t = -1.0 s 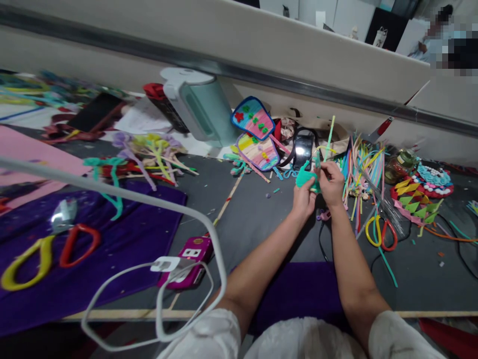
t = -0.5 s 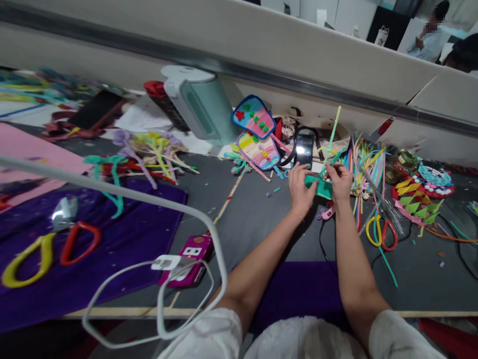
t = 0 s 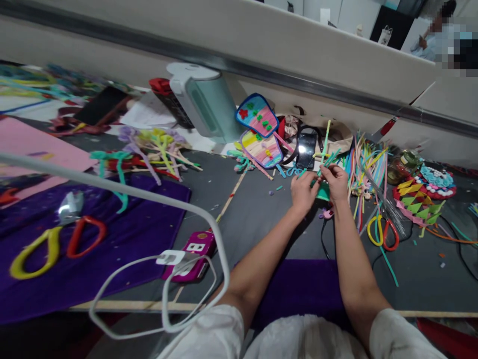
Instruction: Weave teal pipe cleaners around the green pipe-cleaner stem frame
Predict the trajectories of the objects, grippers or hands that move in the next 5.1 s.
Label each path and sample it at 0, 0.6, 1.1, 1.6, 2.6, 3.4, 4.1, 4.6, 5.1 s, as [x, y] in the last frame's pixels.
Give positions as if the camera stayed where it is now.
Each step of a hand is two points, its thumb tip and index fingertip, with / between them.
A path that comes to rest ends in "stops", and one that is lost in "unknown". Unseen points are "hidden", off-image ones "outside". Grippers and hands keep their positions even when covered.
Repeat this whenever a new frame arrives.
teal woven pipe-cleaner piece with green stem: [321, 186] [317, 190] [315, 187] [311, 184] [310, 179] [312, 182] stops
left hand: [319, 181]/[320, 181] [315, 182]/[318, 182] [311, 179]/[309, 181] unknown
right hand: [321, 167]/[323, 171] [317, 177]/[314, 175] [319, 173]/[317, 174] [316, 175]/[313, 177] [323, 172]/[322, 174] [324, 171]/[326, 173] [325, 170]/[331, 169] [315, 171]/[330, 162] [325, 169]/[329, 168]

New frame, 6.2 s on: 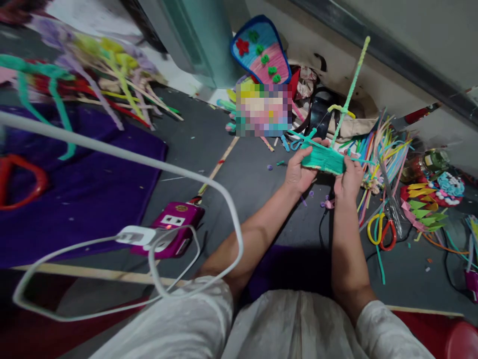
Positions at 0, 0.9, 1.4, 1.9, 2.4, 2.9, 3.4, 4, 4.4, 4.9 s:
teal woven pipe-cleaner piece with green stem: [326, 158] [312, 157] stops
left hand: [315, 144]/[320, 140] [313, 144]/[312, 145] [313, 144]/[313, 143] [317, 145]/[316, 145] [320, 145]/[316, 145] [318, 144]/[316, 146] [316, 146]/[315, 146] [316, 146]/[312, 146] [314, 145]/[312, 143] [318, 147]/[315, 147]
right hand: [345, 155]/[346, 153] [336, 152]/[336, 152] [336, 153]/[338, 153] [340, 152]/[342, 160] [338, 152]/[336, 156] [335, 154]/[335, 158] [332, 157]/[341, 151] [328, 159]/[329, 158] [335, 154]/[338, 156] [339, 153]/[344, 155]

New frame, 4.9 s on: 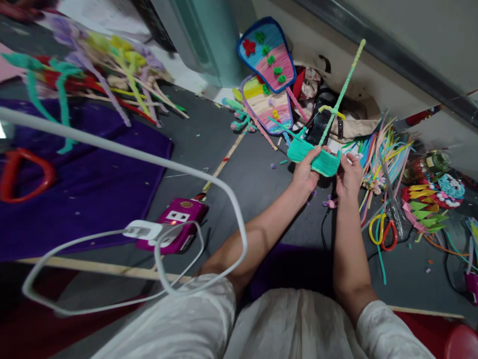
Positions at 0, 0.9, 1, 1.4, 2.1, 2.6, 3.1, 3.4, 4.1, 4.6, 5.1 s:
right hand: [342, 153]/[346, 155] [338, 155]/[341, 157] [338, 156]/[343, 154] [338, 160]/[334, 150] [344, 153]/[345, 157] [345, 153]/[348, 156] [340, 155]/[341, 155] [342, 156]/[341, 158] [341, 157]/[346, 146] [341, 155]/[339, 155] [346, 154]/[352, 154]

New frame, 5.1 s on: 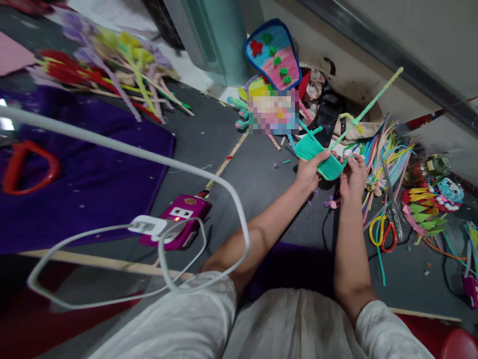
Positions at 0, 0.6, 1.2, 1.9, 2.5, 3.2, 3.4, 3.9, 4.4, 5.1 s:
right hand: [349, 156]/[354, 156] [344, 155]/[347, 154] [346, 154]/[347, 157] [343, 158]/[341, 158] [351, 157]/[355, 157] [350, 154]/[348, 160] [349, 154]/[348, 158] [341, 158]/[346, 154] [351, 156]/[353, 160] [348, 156]/[349, 158]

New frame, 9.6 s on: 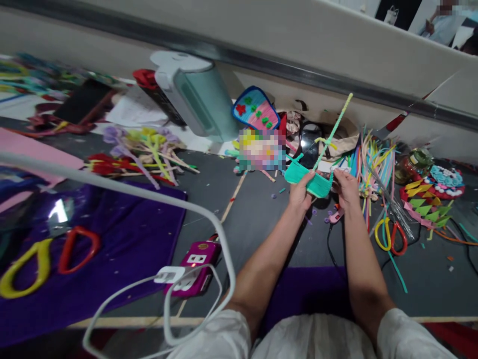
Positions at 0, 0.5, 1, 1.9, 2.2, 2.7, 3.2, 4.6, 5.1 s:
teal woven pipe-cleaner piece with green stem: [310, 178] [312, 180] [307, 177] [316, 186] [318, 190] [321, 197] [318, 185] [316, 183] [315, 182]
left hand: [317, 171]/[312, 171] [317, 172]/[315, 171] [311, 168]/[309, 168] [305, 171]/[300, 171] [309, 173]/[304, 172] [316, 179]/[312, 176] [307, 171]/[302, 173] [306, 171]/[298, 172] [307, 170]/[303, 169]
right hand: [333, 169]/[333, 173] [332, 172]/[331, 176] [326, 175]/[327, 176] [345, 167]/[339, 171] [344, 167]/[340, 174] [350, 164]/[348, 169] [339, 169]/[336, 170] [325, 173]/[323, 175] [326, 173]/[322, 175]

